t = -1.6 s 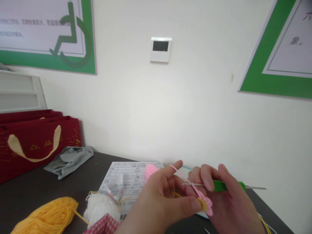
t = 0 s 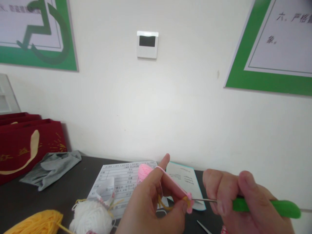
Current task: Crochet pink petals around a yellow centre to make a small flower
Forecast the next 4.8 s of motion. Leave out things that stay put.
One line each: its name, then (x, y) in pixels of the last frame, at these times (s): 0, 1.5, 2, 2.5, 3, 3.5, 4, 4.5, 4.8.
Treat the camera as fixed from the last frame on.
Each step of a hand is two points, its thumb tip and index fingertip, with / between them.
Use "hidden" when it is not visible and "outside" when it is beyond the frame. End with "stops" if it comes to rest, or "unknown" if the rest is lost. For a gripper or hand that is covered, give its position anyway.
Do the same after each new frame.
green-handled crochet hook: (253, 206) hidden (218, 205) (203, 209) (201, 218) (202, 217) (223, 190) (221, 190) (202, 180)
pink and yellow crochet flower: (188, 202) (175, 182) (174, 176) (180, 183) (174, 192) (172, 189) (173, 195) (173, 205) (173, 197)
left hand: (189, 199)/(183, 176) (171, 182)/(171, 189) (174, 173)/(168, 182) (183, 177)/(155, 149) (182, 195)/(162, 157) (166, 186)/(164, 188) (169, 194)/(168, 196) (182, 207)/(180, 171) (178, 194)/(177, 163)

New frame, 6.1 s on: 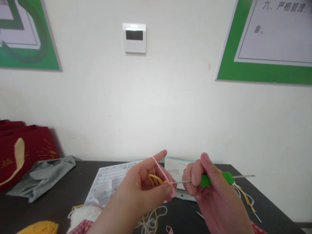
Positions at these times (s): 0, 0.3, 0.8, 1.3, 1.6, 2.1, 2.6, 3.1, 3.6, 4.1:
green-handled crochet hook: (214, 179) (227, 194) (209, 220) (215, 215) (215, 178) (226, 192) (218, 222) (229, 227) (207, 175) (235, 193)
pink and yellow crochet flower: (171, 190) (172, 198) (175, 208) (175, 211) (174, 194) (169, 198) (173, 211) (176, 216) (176, 192) (174, 202)
left hand: (182, 183)/(166, 152) (188, 192)/(172, 159) (188, 209)/(175, 170) (185, 211)/(176, 171) (183, 188)/(174, 158) (177, 195)/(180, 171) (181, 209)/(188, 181) (184, 216)/(188, 183) (182, 186)/(179, 161) (181, 197)/(187, 173)
right hand: (202, 155)/(197, 189) (222, 170)/(197, 204) outside/(198, 233) (243, 217)/(200, 230) (200, 156)/(197, 188) (221, 167)/(200, 202) outside (257, 233)/outside (196, 152)/(198, 184) (227, 164)/(208, 204)

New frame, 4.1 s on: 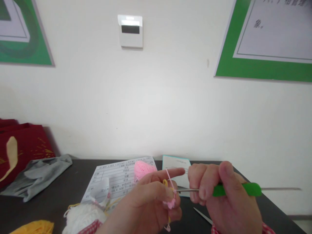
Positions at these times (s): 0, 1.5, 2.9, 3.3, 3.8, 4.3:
green-handled crochet hook: (232, 190) (225, 180) (225, 178) (198, 173) (227, 184) (221, 215)
pink and yellow crochet flower: (171, 200) (175, 192) (175, 192) (177, 191) (171, 197) hidden
left hand: (177, 195)/(184, 170) (183, 187)/(168, 153) (182, 182)/(165, 150) (181, 186)/(174, 157) (177, 193)/(183, 171) unknown
right hand: (224, 161)/(204, 202) (209, 154)/(201, 190) (207, 155)/(201, 189) (187, 152)/(192, 179) (214, 158)/(203, 195) (260, 230)/outside

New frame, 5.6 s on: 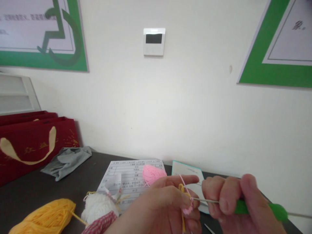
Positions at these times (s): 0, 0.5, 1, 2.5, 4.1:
green-handled crochet hook: (253, 209) (257, 212) (260, 216) (258, 220) (234, 204)
pink and yellow crochet flower: (187, 207) (191, 219) (191, 207) (193, 202) (195, 203)
left hand: (196, 208)/(199, 178) (196, 229)/(208, 197) (197, 213)/(200, 180) (204, 202)/(194, 171) (175, 162)/(175, 152)

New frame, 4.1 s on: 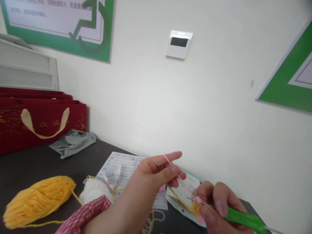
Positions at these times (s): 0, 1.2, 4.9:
pink and yellow crochet flower: (198, 209) (203, 220) (192, 203)
left hand: (184, 164)/(184, 155) (205, 227)/(198, 162) (201, 212)/(195, 164)

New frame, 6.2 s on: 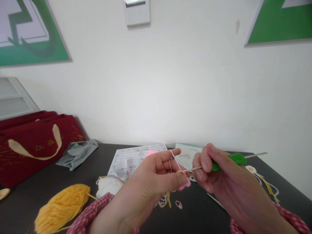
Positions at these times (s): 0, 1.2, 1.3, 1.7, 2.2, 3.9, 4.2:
green-handled crochet hook: (226, 162) (246, 215) (246, 215) (242, 166) (227, 164) hidden hidden
pink and yellow crochet flower: (185, 180) (190, 197) (190, 197) (187, 182) (183, 177) (195, 205) (195, 205)
left hand: (201, 178)/(187, 154) (199, 203)/(196, 169) (199, 201)/(196, 168) (196, 181)/(190, 155) (192, 174)/(187, 147) (198, 208)/(207, 187) (198, 210)/(208, 187)
right hand: (206, 145)/(208, 171) (253, 223)/(232, 233) (250, 216)/(231, 232) (218, 147)/(222, 181) (210, 151)/(212, 173) unknown

